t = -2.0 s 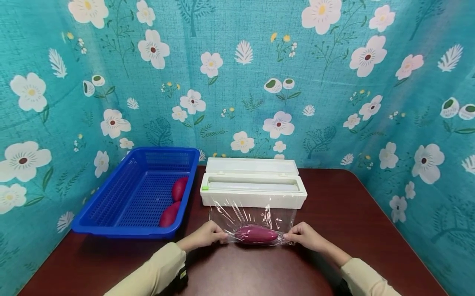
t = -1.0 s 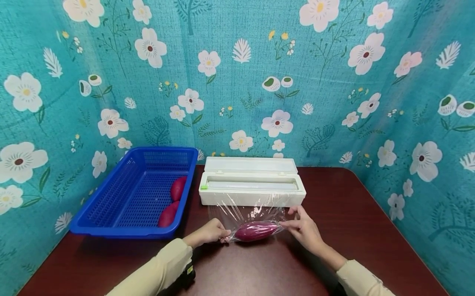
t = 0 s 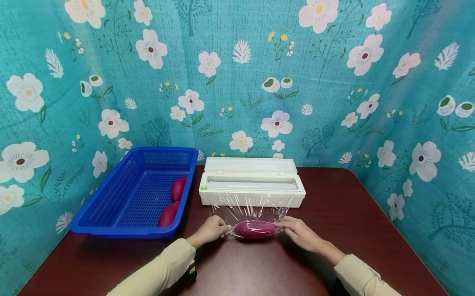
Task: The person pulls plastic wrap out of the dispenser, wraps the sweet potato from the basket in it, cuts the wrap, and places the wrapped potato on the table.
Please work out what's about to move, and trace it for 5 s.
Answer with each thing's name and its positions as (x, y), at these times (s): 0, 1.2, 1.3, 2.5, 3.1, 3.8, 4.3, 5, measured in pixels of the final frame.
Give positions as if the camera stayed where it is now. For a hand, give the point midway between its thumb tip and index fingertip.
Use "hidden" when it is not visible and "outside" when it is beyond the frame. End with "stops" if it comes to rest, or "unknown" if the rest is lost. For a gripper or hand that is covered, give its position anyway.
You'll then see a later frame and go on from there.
purple sweet potato: (255, 229) (255, 220) (255, 218) (254, 205) (253, 206) (252, 213) (251, 215) (243, 214)
clear plastic wrap sheet: (254, 215) (254, 210) (255, 209) (254, 203) (254, 204) (254, 209) stops
left hand: (231, 232) (240, 221) (239, 218) (243, 207) (242, 210) (242, 214) (239, 214) (221, 201)
right hand: (282, 227) (279, 216) (278, 215) (274, 208) stops

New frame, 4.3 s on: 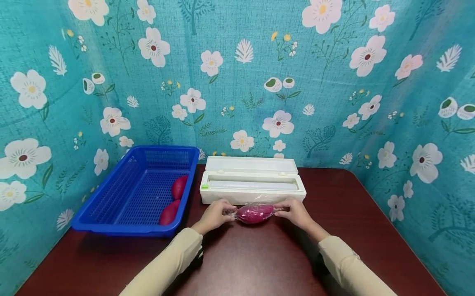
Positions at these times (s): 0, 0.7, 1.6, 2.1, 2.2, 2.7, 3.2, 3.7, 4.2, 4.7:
clear plastic wrap sheet: (255, 208) (252, 207) (239, 210) (239, 210) (239, 210) (236, 211) (254, 204) stops
left hand: (240, 214) (222, 200) (213, 192) (211, 188) stops
right hand: (278, 211) (275, 210) (241, 196) (230, 187) (228, 186) (227, 189) (211, 185) (205, 185) (209, 185) (211, 186)

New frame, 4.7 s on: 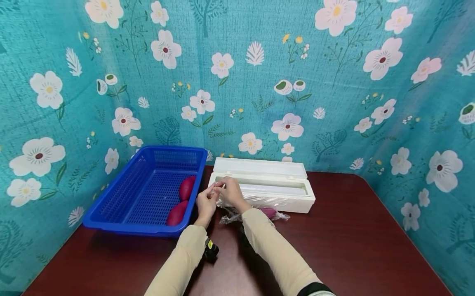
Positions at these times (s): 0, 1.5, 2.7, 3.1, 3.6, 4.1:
clear plastic wrap sheet: (265, 208) (249, 212) (254, 210) stops
green slide cutter: hidden hidden (247, 191) (253, 192) (260, 193) (263, 194)
right hand: (219, 188) (236, 191) (252, 193) (258, 194) (265, 195) (268, 195)

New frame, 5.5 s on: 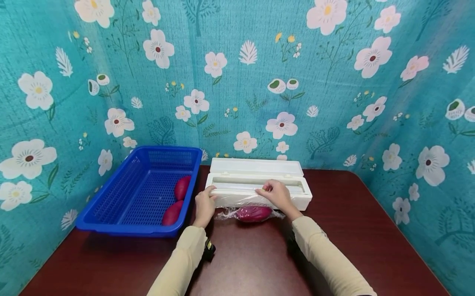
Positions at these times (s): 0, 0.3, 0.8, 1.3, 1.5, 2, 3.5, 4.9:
purple sweet potato: (253, 214) (253, 214) (253, 214) (253, 214) (253, 214) (253, 214) (253, 214) (258, 226)
clear plastic wrap sheet: (252, 208) (252, 208) (252, 208) (252, 208) (252, 209) (254, 208) (253, 212) (256, 226)
left hand: (219, 193) (219, 192) (218, 193) (217, 192) (217, 193) (220, 192) (222, 197) (238, 219)
right hand: (264, 192) (273, 192) (287, 190) (296, 188) (299, 187) (298, 185) (286, 206) (289, 228)

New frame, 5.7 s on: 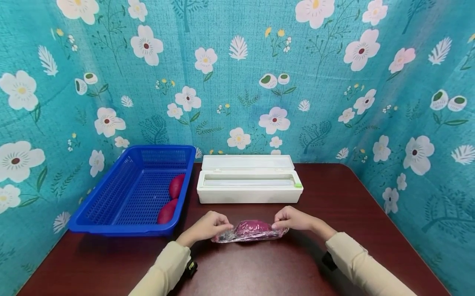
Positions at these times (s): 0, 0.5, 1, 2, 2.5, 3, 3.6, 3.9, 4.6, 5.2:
purple sweet potato: (253, 229) (255, 233) (255, 231) (254, 229) (253, 227) (252, 228) (252, 228) (253, 229) (256, 225) (269, 214)
clear plastic wrap sheet: (252, 232) (253, 236) (254, 232) (254, 229) (253, 227) (252, 228) (252, 228) (253, 229) (256, 226) (268, 214)
left hand: (235, 230) (240, 240) (234, 239) (239, 230) (236, 229) (238, 236) (250, 231) (250, 232) (250, 219) (245, 217)
right hand: (280, 231) (276, 239) (278, 233) (272, 228) (271, 223) (265, 228) (261, 230) (262, 233) (269, 227) (282, 217)

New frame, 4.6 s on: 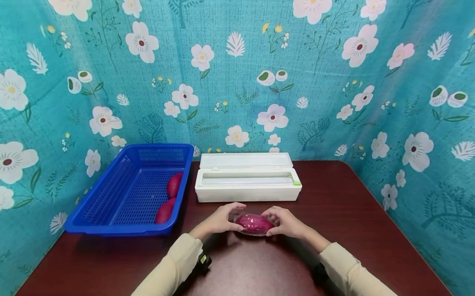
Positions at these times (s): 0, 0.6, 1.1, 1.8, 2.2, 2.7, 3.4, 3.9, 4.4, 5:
purple sweet potato: (255, 224) (267, 213) (292, 199) (327, 191) (329, 191) (328, 193) stops
clear plastic wrap sheet: (255, 224) (266, 213) (291, 199) (326, 191) stops
left hand: (249, 218) (243, 215) (243, 220) (242, 222) (242, 223) (241, 224) (241, 222) (228, 193) (223, 184) (221, 185)
right hand: (268, 226) (280, 216) (305, 208) (338, 198) (340, 198) (340, 202) (344, 200) (313, 182) (291, 180) (288, 184)

